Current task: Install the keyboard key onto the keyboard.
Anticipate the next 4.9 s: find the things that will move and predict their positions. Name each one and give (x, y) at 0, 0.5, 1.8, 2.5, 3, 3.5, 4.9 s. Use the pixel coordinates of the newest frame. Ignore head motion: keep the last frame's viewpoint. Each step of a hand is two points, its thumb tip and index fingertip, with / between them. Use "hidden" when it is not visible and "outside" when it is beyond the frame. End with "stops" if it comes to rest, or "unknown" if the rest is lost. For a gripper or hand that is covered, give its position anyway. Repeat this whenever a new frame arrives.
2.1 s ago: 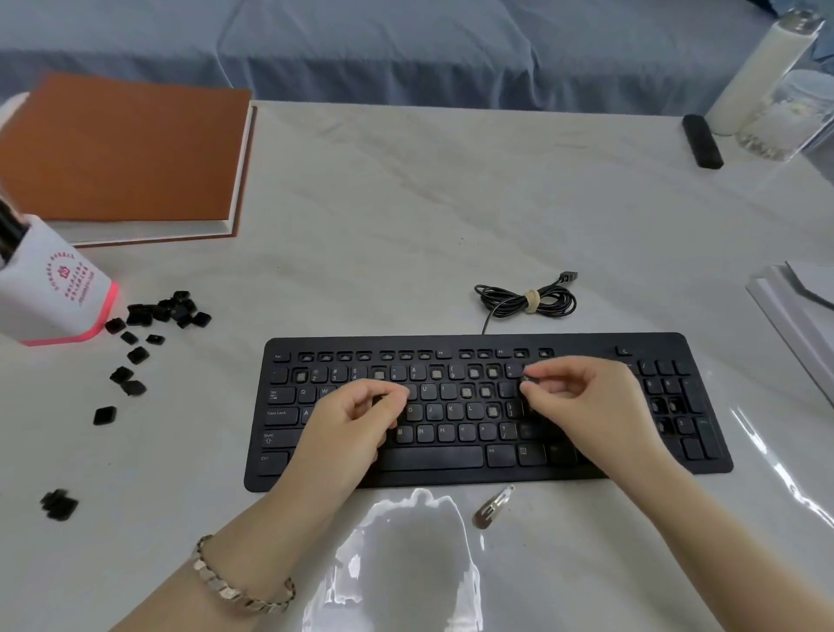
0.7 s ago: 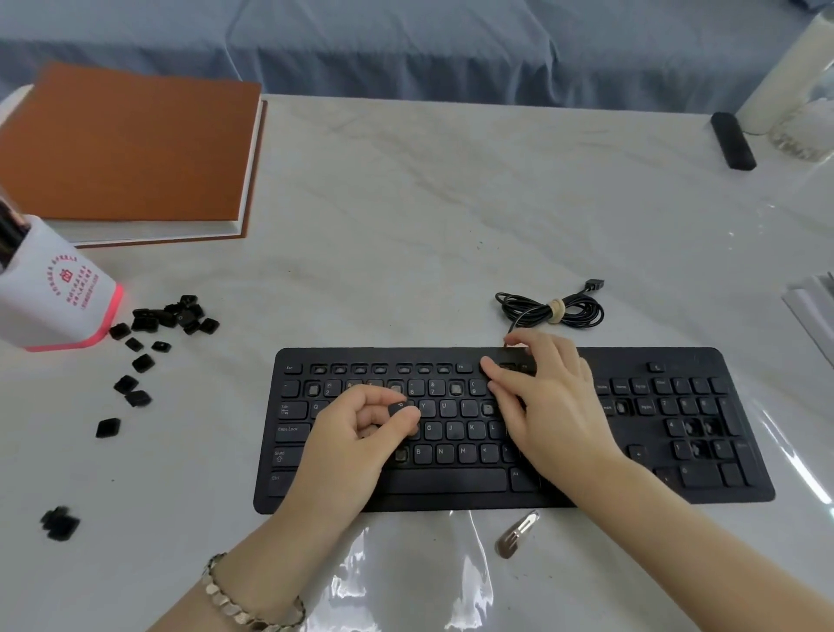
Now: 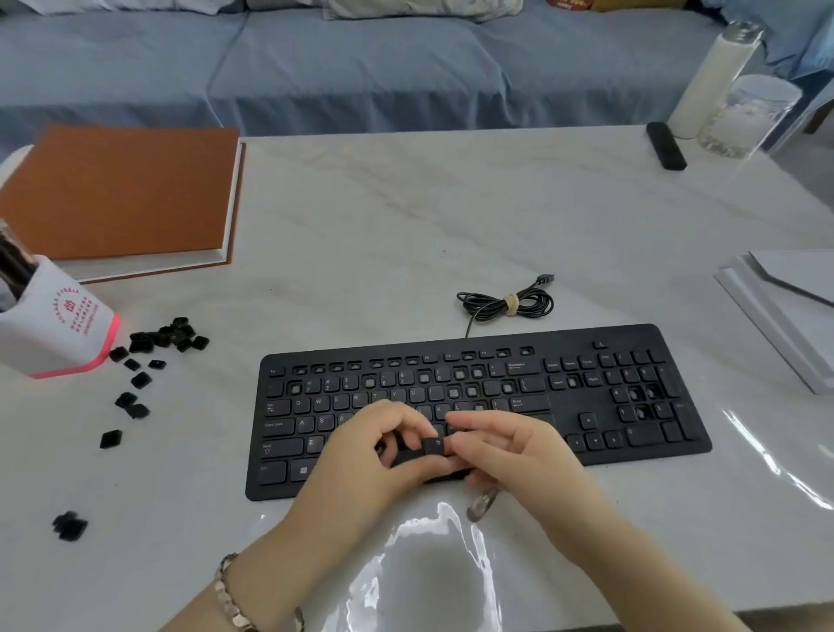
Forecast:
black keycap: (433, 446) (484, 444) (478, 392) (476, 388) (473, 389) hidden (474, 390)
black keycap: hidden hidden hidden hidden (372, 436) (385, 424) (616, 416)
left hand: (460, 460)/(444, 434) (472, 461)/(469, 425) (395, 444)/(380, 416) (375, 439)/(380, 427) (375, 443)/(382, 424) (387, 438)/(390, 409) (464, 408)/(449, 376)
right hand: (447, 439)/(439, 419) (500, 451)/(473, 427) (472, 398)/(467, 382) (469, 388)/(462, 372) (473, 395)/(468, 382) (478, 406)/(469, 392) (602, 427)/(600, 396)

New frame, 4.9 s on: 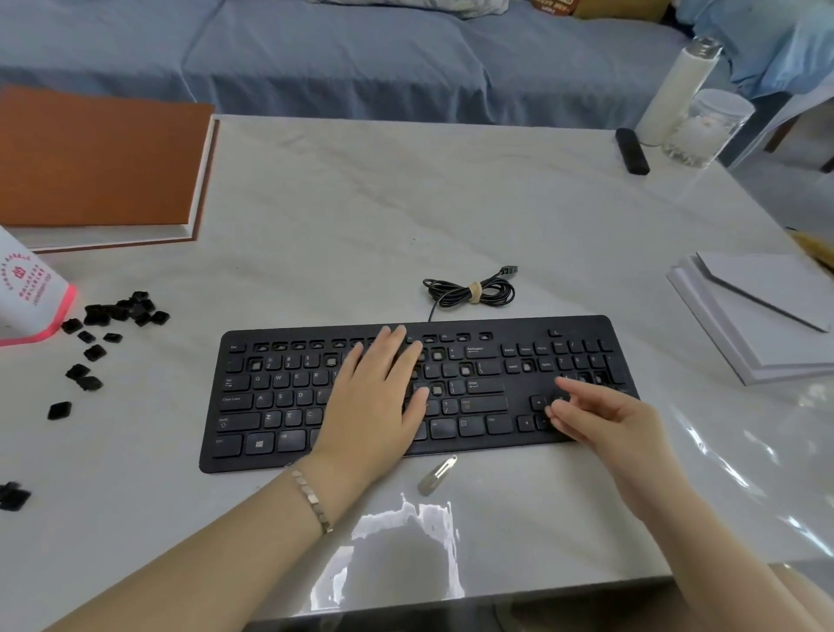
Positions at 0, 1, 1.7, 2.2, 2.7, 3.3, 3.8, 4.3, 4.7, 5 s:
black keycap: (562, 396) (549, 364) (533, 362) (532, 360) (531, 360) (533, 361) (552, 351) (541, 349) (536, 355) (529, 361)
right hand: (549, 406)/(548, 378) (529, 378)/(544, 355) (518, 373)/(524, 356) (519, 370)/(527, 354) (518, 370)/(523, 354) (523, 369)/(531, 361) (549, 354)/(548, 347) (536, 356)/(537, 341) (531, 360)/(525, 347) (528, 367)/(519, 351)

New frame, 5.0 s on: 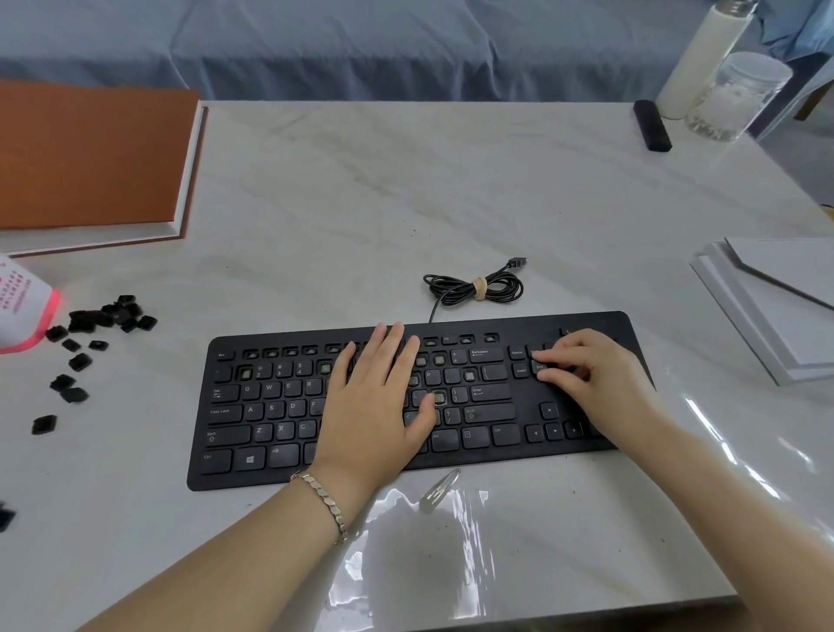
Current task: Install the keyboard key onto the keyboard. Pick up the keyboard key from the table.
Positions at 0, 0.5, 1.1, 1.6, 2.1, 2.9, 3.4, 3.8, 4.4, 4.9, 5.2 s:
black keycap: (44, 424) (44, 424) (44, 424) (44, 424) (44, 424) (81, 422) (115, 421) (217, 413) (438, 441) (482, 371) (477, 372)
small black keycap: hidden hidden hidden outside outside outside outside (76, 470) (251, 463) (289, 439) (293, 433)
black keycap: (5, 519) (5, 519) (5, 519) (5, 519) outside outside outside hidden hidden hidden hidden
left hand: (426, 391)/(409, 347) (424, 391)/(408, 348) (426, 392)/(410, 348) (423, 393)/(415, 346) (55, 484)/(30, 450) outside (51, 456)/(59, 446) (194, 454)/(207, 418) (296, 456)/(299, 430) (317, 437)/(326, 416) (320, 434)/(328, 413)
right hand: (537, 370)/(528, 352) (541, 366)/(529, 353) (539, 380)/(539, 363) (525, 400)/(530, 380) (237, 413)/(228, 404) (48, 435)/(40, 433) (120, 410)/(80, 408) (216, 438)/(201, 393) (420, 455)/(412, 421) (477, 378)/(470, 355) (472, 376)/(463, 360)

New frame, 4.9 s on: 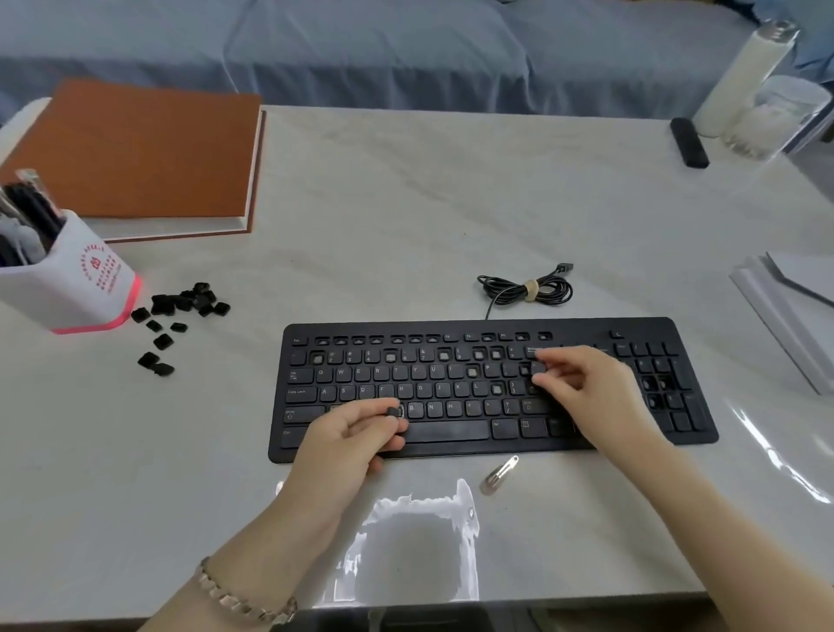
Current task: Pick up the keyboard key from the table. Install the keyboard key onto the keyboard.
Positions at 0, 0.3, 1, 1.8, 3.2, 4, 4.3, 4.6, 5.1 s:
small black keycap: (394, 412) (394, 408) (396, 410) (395, 410) (437, 431) (377, 336) stops
black keycap: hidden hidden hidden hidden hidden (295, 384) (289, 375) (279, 372) (280, 378)
left hand: (392, 418)/(401, 399) (393, 417)/(402, 397) (393, 419)/(401, 399) (393, 417)/(401, 397) (431, 426)/(441, 424) (344, 389)/(331, 373) (345, 386)/(334, 369) (331, 383)/(321, 361) (322, 393)/(314, 359)
right hand: (534, 373)/(527, 352) (527, 371)/(518, 356) (526, 371)/(519, 360) (530, 384)/(526, 364) (432, 439)/(425, 428) (376, 333)/(374, 329) (371, 332)/(369, 328) (373, 336)/(370, 332) (399, 380)/(388, 357)

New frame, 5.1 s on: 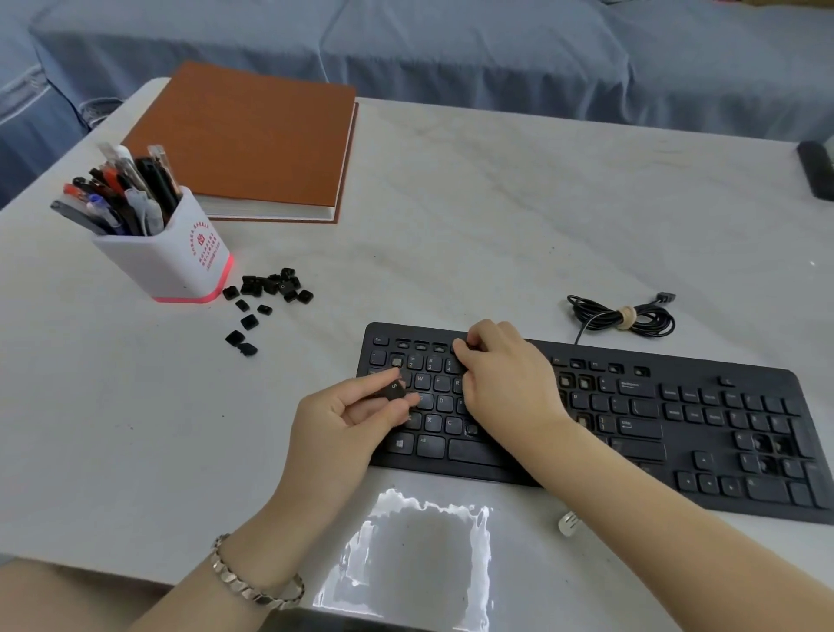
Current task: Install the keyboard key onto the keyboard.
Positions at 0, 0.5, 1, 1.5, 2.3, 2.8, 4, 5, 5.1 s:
black keycap: (395, 390) (444, 414) (679, 442) outside (817, 457) hidden (798, 451) stops
pair of black keycaps: (241, 344) (241, 344) (241, 344) (241, 344) (241, 344) (241, 344) (241, 344) (193, 343) (193, 356)
left hand: (408, 401)/(404, 365) (452, 420)/(439, 395) (567, 441)/(622, 439) (600, 442)/(584, 403) (595, 432)/(571, 388) (592, 433)/(571, 387) (324, 377)/(344, 348) (195, 343)/(205, 347) (188, 344)/(197, 343)
right hand: (476, 395)/(467, 369) (475, 387)/(451, 368) (651, 456)/(649, 441) (791, 456)/(793, 434) (748, 449)/(761, 432) (767, 469)/(759, 441) (455, 375)/(440, 370) (260, 312)/(257, 304) (263, 311)/(261, 308)

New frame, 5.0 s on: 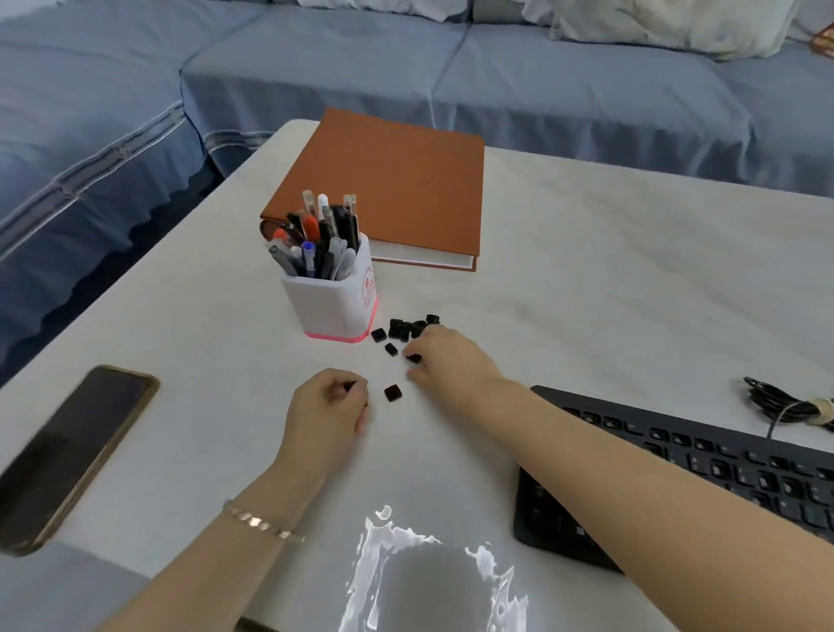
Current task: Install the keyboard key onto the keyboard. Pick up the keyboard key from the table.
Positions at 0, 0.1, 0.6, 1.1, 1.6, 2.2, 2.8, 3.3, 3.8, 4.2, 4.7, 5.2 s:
small black keycap: (413, 357) (415, 361) (503, 413) (682, 477) (803, 544) (818, 569) (636, 431) (602, 418) (602, 421) (604, 421) (611, 422) (615, 425)
pair of black keycaps: (349, 386) (348, 400) (425, 427) (565, 476) (655, 537) (682, 553) hidden hidden (534, 464) (512, 478) hidden hidden
left hand: (354, 387)/(367, 394) (347, 387)/(361, 389) (419, 390)/(433, 390) (646, 492)/(680, 475) (756, 538)/(815, 529) (776, 566)/(832, 556) (539, 479)/(572, 456) (531, 458)/(559, 460) (554, 473)/(575, 426) (563, 474)/(577, 441) (514, 452)/(523, 442) (533, 445)/(541, 444)
right hand: (413, 361)/(403, 350) (415, 359)/(406, 354) (497, 410)/(478, 402) (698, 491)/(650, 458) (802, 577)/(748, 521) (753, 571)/(787, 543) (619, 428)/(615, 424) (595, 411)/(588, 406) (594, 413)/(585, 407) (597, 417)/(591, 418) (617, 440)/(591, 423) (692, 438)/(681, 415)

